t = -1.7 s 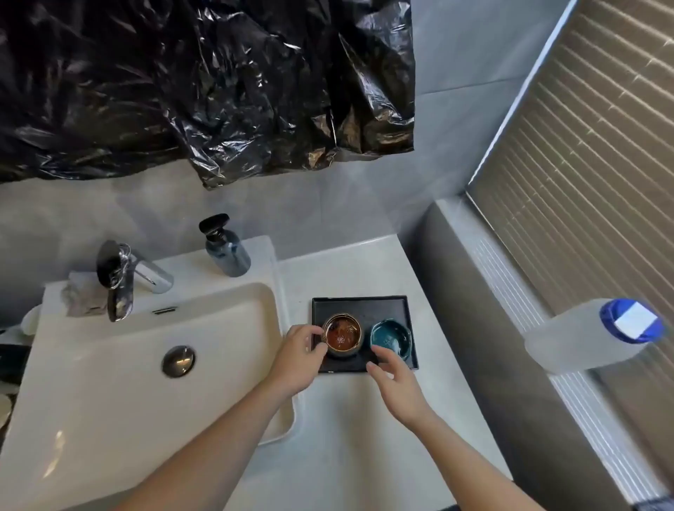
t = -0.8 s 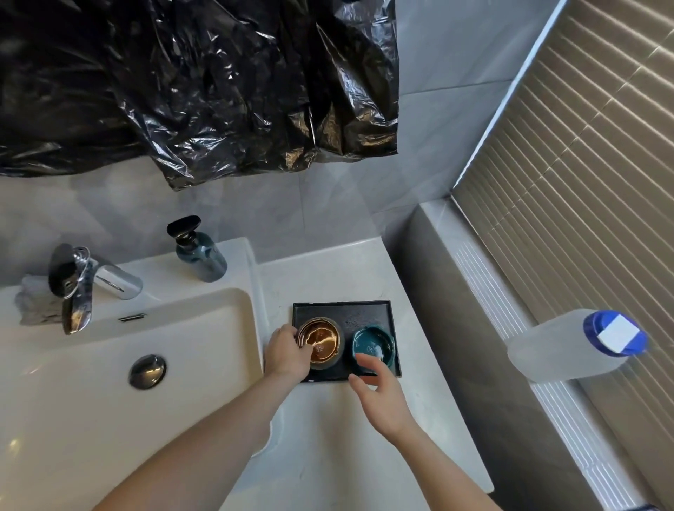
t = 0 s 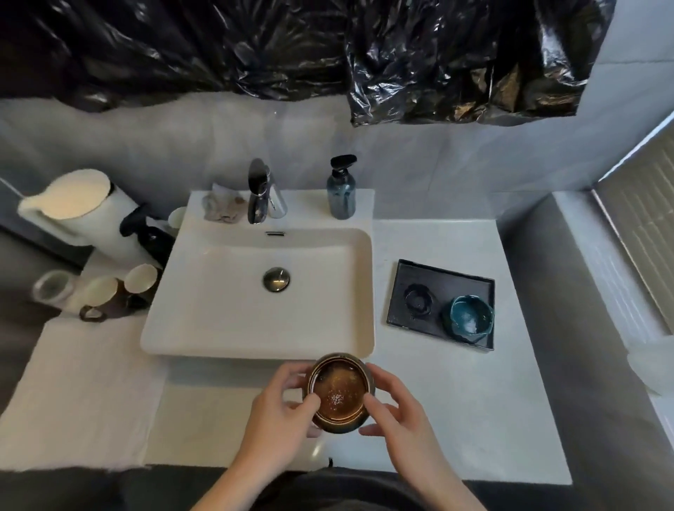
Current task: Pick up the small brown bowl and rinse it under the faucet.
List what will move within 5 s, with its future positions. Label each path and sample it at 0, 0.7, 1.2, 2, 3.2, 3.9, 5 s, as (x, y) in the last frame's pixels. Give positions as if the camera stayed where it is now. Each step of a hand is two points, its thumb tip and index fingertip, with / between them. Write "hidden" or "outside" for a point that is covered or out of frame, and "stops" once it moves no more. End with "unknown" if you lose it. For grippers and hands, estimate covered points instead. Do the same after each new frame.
small brown bowl: (339, 393) (190, 378) (236, 303) (251, 315) (275, 261) (274, 259) (272, 272)
left hand: (315, 395)/(317, 368) (180, 365)/(184, 347) (223, 292)/(226, 282) (239, 302)/(239, 298) (258, 238)/(262, 239) (257, 238)/(262, 239) (252, 257)/(257, 265)
right hand: (364, 391)/(365, 365) (216, 376)/(224, 357) (257, 302)/(257, 289) (268, 315)/(270, 301) (254, 190)/(257, 182) (289, 214)/(295, 202) (293, 259)/(295, 274)

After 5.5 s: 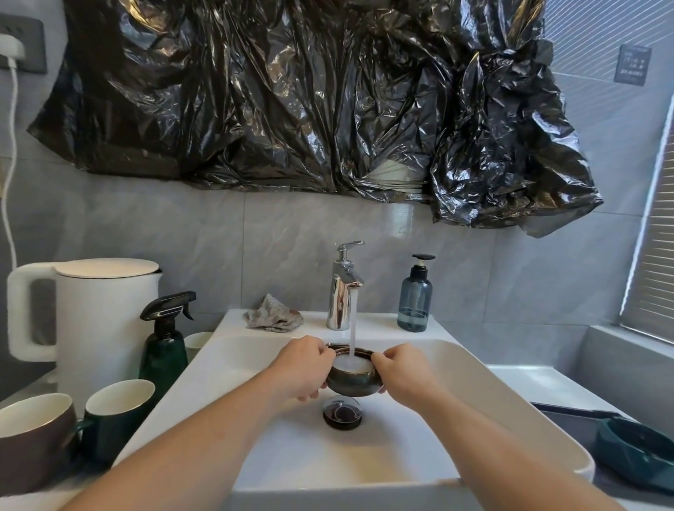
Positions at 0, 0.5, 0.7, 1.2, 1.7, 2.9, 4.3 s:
left hand: (324, 349)/(327, 368) (321, 347)/(322, 368) (321, 346)/(323, 368) (317, 346)/(324, 361) (325, 340)/(333, 343) (331, 344)/(336, 335) (329, 337)/(335, 345)
right hand: (379, 354)/(378, 382) (376, 352)/(370, 381) (376, 354)/(368, 381) (377, 357)/(371, 381) (378, 352)/(366, 358) (372, 350)/(373, 340) (373, 347)/(371, 346)

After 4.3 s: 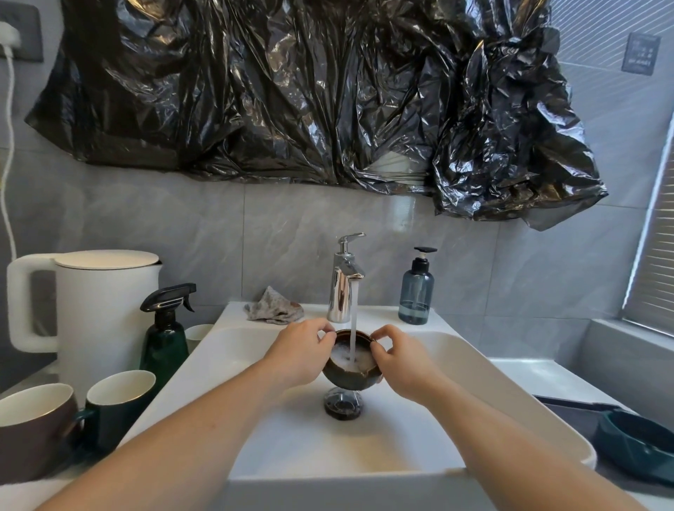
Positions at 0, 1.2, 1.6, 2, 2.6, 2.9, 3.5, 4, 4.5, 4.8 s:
small brown bowl: (353, 360) (349, 342) (347, 352) (350, 357) (350, 351) (353, 344) (358, 340) (357, 353) (351, 351) (345, 351)
left hand: (330, 328)/(336, 337) (322, 316)/(323, 327) (323, 327)/(320, 346) (329, 335)/(330, 345) (328, 335)/(324, 352) (330, 322)/(335, 337) (344, 316)/(341, 324) (343, 333)/(341, 338) (333, 321)/(323, 346) (319, 327)/(312, 352)
right hand: (374, 339)/(371, 338) (371, 331)/(362, 345) (366, 332)/(364, 352) (373, 342)/(368, 361) (375, 337)/(369, 352) (376, 330)/(361, 332) (379, 329)/(367, 321) (374, 334)/(360, 325) (364, 327)/(360, 326) (365, 342)/(361, 341)

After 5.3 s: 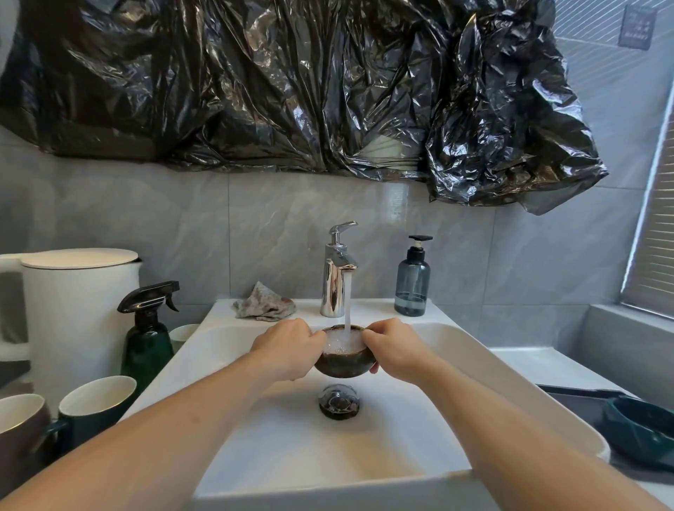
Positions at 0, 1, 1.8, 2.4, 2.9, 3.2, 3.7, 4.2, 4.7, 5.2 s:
small brown bowl: (344, 352) (345, 348) (349, 339) (348, 337) (349, 348) (350, 352) (351, 358) (344, 361) (337, 358) (337, 364)
left hand: (313, 332)/(304, 361) (319, 321)/(308, 362) (323, 313)/(318, 343) (328, 321)/(324, 335) (319, 345)/(319, 356) (324, 351)/(325, 363) (323, 342)/(321, 368) (324, 326)/(318, 351) (312, 336)/(307, 360) (315, 341)/(320, 355)
right hand: (369, 334)/(362, 354) (371, 332)/(364, 354) (366, 322)/(354, 310) (370, 325)/(357, 311) (364, 323)/(358, 318) (361, 322)/(356, 323) (358, 328)/(357, 334) (355, 330)/(353, 348) (357, 338)/(357, 362) (358, 339)/(355, 363)

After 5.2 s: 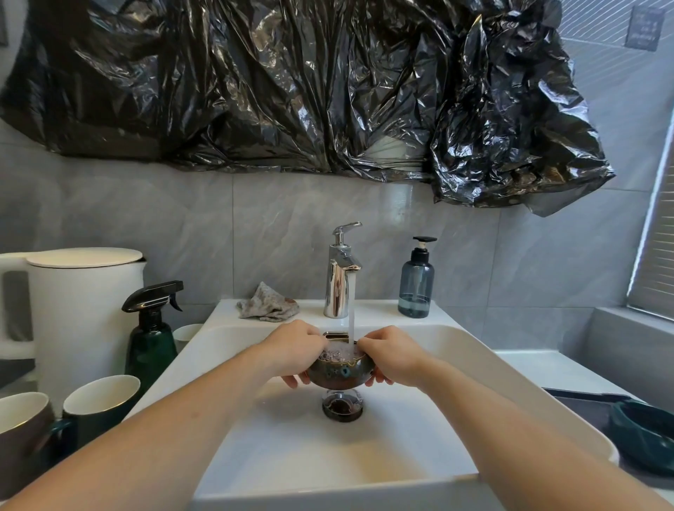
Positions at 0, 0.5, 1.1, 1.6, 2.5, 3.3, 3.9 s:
small brown bowl: (340, 365) (331, 353) (344, 360) (343, 362) (337, 353) (341, 365) (341, 363)
left hand: (318, 342)/(323, 356) (302, 338)/(309, 345) (315, 348)/(314, 352) (331, 335)/(330, 345) (317, 327)/(315, 325) (322, 350)/(334, 354) (323, 339)/(329, 362)
right hand: (362, 340)/(358, 364) (348, 331)/(351, 346) (361, 335)/(362, 352) (356, 336)/(354, 358) (352, 333)/(350, 332) (355, 337)/(339, 340) (356, 338)/(342, 345)

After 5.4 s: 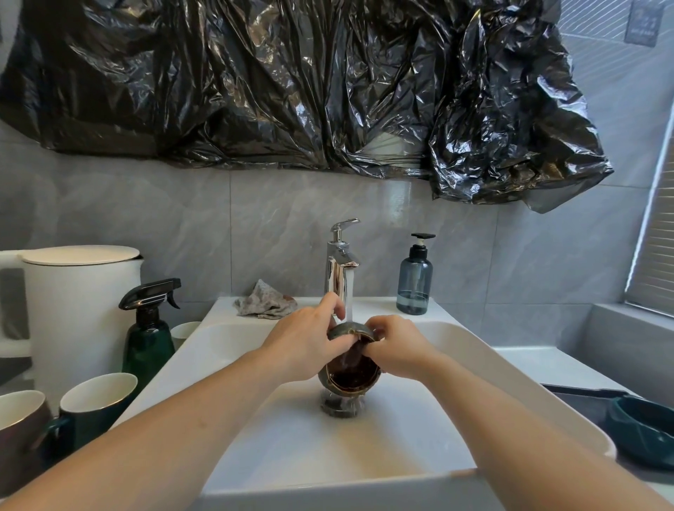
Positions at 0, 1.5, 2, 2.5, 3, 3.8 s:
small brown bowl: (351, 359) (352, 348) (343, 345) (350, 335) (353, 334) (353, 328)
left hand: (355, 332)/(341, 318) (343, 320)/(338, 322) (330, 315)/(328, 320) (334, 327)/(332, 327) (341, 323)/(336, 320) (335, 322)/(334, 324)
right hand: (368, 346)/(359, 341) (362, 335)/(355, 331) (355, 342)/(349, 327) (367, 334)/(361, 321) (367, 333)/(356, 322) (360, 324)/(355, 311)

